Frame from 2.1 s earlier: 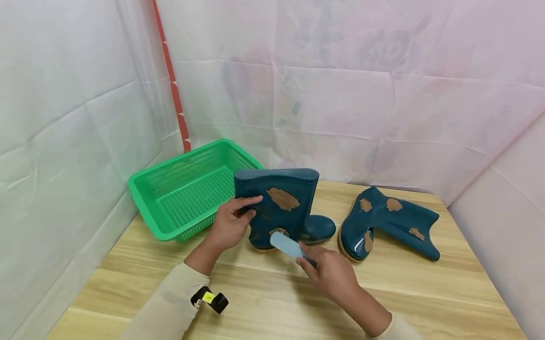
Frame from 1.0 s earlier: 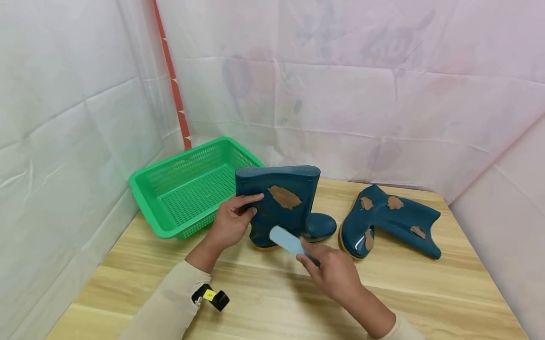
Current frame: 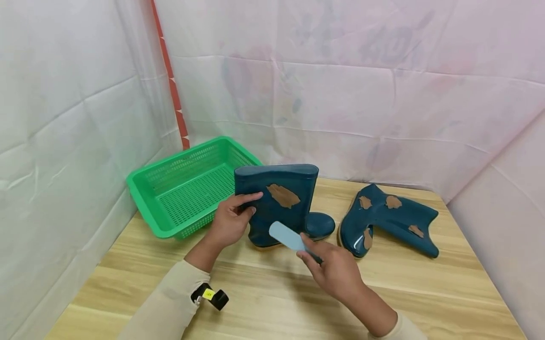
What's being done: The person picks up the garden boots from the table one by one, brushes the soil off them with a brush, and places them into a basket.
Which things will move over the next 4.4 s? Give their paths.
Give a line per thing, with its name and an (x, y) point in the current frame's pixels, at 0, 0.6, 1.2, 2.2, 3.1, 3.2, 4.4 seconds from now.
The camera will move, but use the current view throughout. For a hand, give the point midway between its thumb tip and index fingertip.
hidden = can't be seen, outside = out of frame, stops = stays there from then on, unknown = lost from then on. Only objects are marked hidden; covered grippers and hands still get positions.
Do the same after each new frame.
light blue brush: (293, 241) (294, 252) (298, 239) (298, 227) (290, 227) (294, 218) (290, 223)
right hand: (304, 249) (304, 257) (309, 245) (310, 232) (300, 231) stops

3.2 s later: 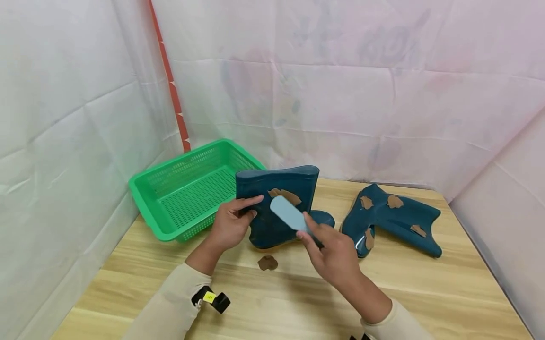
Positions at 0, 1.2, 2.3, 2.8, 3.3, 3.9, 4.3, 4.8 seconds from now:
light blue brush: (295, 219) (290, 224) (288, 227) (288, 228) (292, 223) (294, 217) (291, 222) (290, 215)

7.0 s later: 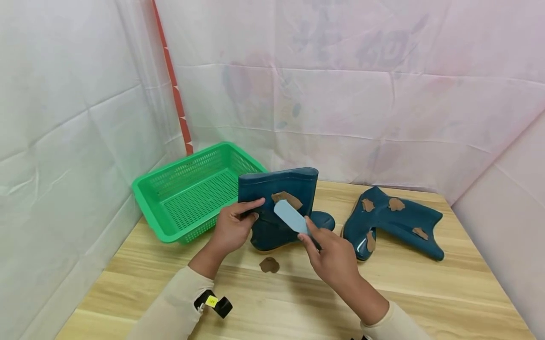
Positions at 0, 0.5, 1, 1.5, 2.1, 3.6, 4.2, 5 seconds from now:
light blue brush: (296, 222) (291, 231) (296, 224) (297, 216) (291, 217) (289, 231) (297, 233) (301, 233)
long brown soil clump: (287, 199) (287, 199) (287, 199) (289, 201) (292, 203) (288, 206) (291, 207) (284, 242)
right hand: (306, 228) (305, 232) (309, 230) (306, 225) (302, 226) (301, 235) (308, 238) (316, 242)

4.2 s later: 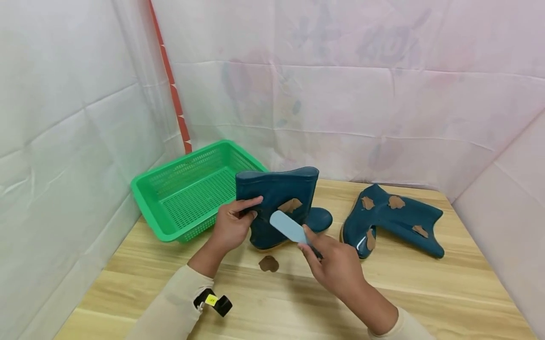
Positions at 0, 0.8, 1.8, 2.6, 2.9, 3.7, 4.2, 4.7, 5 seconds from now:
light blue brush: (295, 232) (299, 232) (322, 228) (324, 230) (324, 231) (326, 231) (329, 231) (331, 231) (334, 232)
long brown soil clump: (290, 206) (282, 241) (264, 297) stops
left hand: (264, 207) (264, 208) (256, 192) (249, 190) (244, 191) (277, 204) (310, 205) (308, 206) (305, 203)
right hand: (306, 237) (314, 241) (333, 235) (335, 240) (336, 240) (338, 241) (341, 241) (343, 241) (347, 242)

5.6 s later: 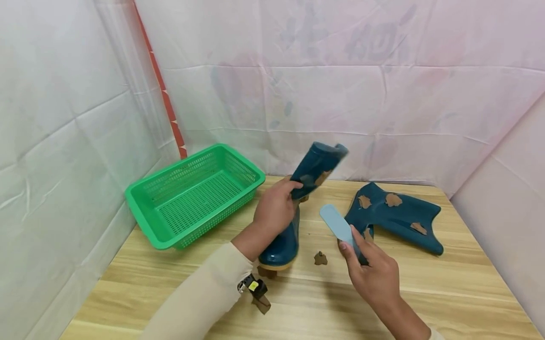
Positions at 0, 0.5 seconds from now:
left hand: (302, 190) (290, 185)

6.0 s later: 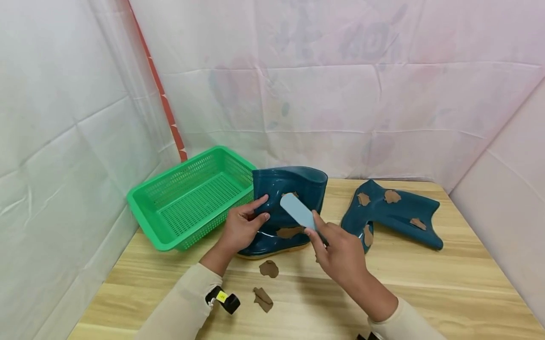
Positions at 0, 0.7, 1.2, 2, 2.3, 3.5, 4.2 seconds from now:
light blue brush: (303, 216) (298, 226) (296, 216) (297, 224) (298, 220) (304, 223) (314, 228)
right hand: (314, 227) (309, 233) (307, 225) (308, 230) (309, 228) (317, 231) (325, 235)

